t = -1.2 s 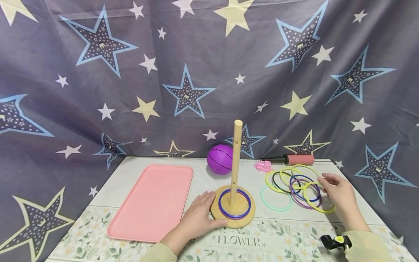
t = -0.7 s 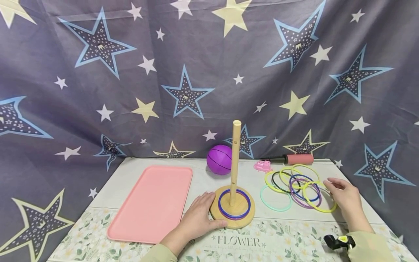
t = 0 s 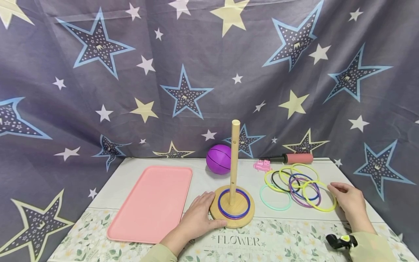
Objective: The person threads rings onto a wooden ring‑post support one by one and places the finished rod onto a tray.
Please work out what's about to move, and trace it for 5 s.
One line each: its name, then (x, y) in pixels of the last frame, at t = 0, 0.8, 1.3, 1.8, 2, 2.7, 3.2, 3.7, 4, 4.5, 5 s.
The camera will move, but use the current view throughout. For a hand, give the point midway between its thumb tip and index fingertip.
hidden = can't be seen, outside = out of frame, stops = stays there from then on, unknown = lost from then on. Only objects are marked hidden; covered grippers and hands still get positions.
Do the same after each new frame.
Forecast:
yellow plastic ring: (319, 196) (319, 196) (319, 196) (318, 195) (318, 194) (315, 189) (310, 181) (306, 175) (299, 170) (288, 162) (272, 156)
right hand: (326, 184) (324, 185) (322, 185) (325, 184) (324, 184) (319, 178) (313, 170) (309, 163) (304, 157) (292, 148) (277, 142)

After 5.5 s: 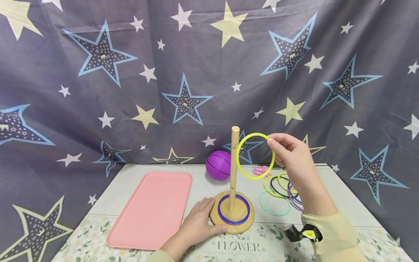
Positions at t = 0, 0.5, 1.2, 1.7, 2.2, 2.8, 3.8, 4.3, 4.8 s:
yellow plastic ring: (255, 156) (243, 150) (233, 145) (231, 147) (232, 154) (237, 165) (240, 176) (237, 186) (235, 195)
right hand: (263, 140) (252, 135) (244, 132) (241, 136) (242, 142) (245, 153) (246, 165) (242, 174) (238, 183)

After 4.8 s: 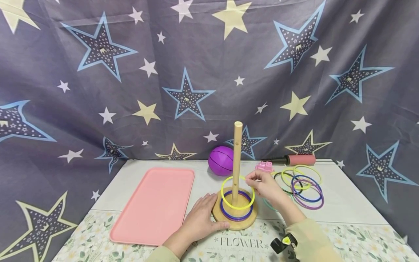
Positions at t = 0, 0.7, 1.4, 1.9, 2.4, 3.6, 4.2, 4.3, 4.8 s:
yellow plastic ring: (238, 192) (236, 203) stops
right hand: (241, 180) (239, 189) (239, 190) (240, 190) (255, 178) (292, 172) (306, 177) (308, 178) (312, 182)

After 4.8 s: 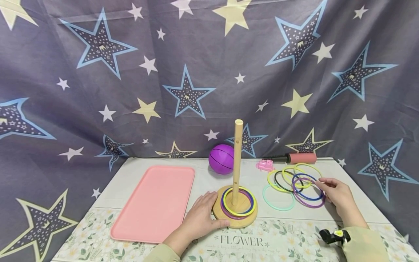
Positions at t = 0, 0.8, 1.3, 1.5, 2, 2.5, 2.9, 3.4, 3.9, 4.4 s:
purple plastic ring: (309, 193) (309, 192) (308, 191) (308, 190) (306, 188) (305, 183) (298, 176) (291, 169) (286, 156) (277, 146)
right hand: (313, 180) (313, 184) (313, 185) (313, 185) (312, 182) (308, 176) (302, 168) (295, 160) (289, 147) (282, 135)

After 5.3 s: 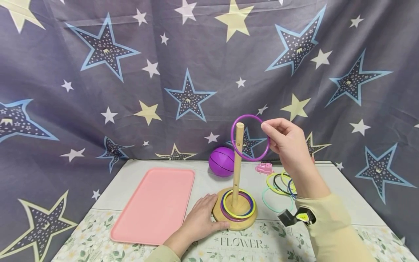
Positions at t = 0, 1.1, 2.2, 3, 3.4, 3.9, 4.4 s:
purple plastic ring: (251, 138) (240, 150) (239, 178) (239, 193) (238, 199) (238, 203) (238, 203)
right hand: (258, 126) (247, 140) (244, 167) (241, 181) (241, 186) (240, 189) (240, 191)

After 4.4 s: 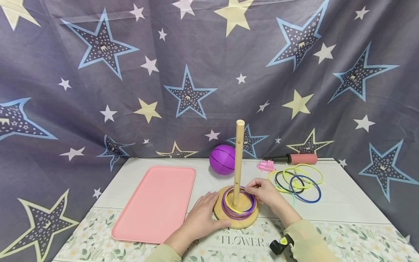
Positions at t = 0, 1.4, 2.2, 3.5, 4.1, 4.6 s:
right hand: (241, 189) (267, 175) (293, 172) (310, 178) (310, 181) (310, 183)

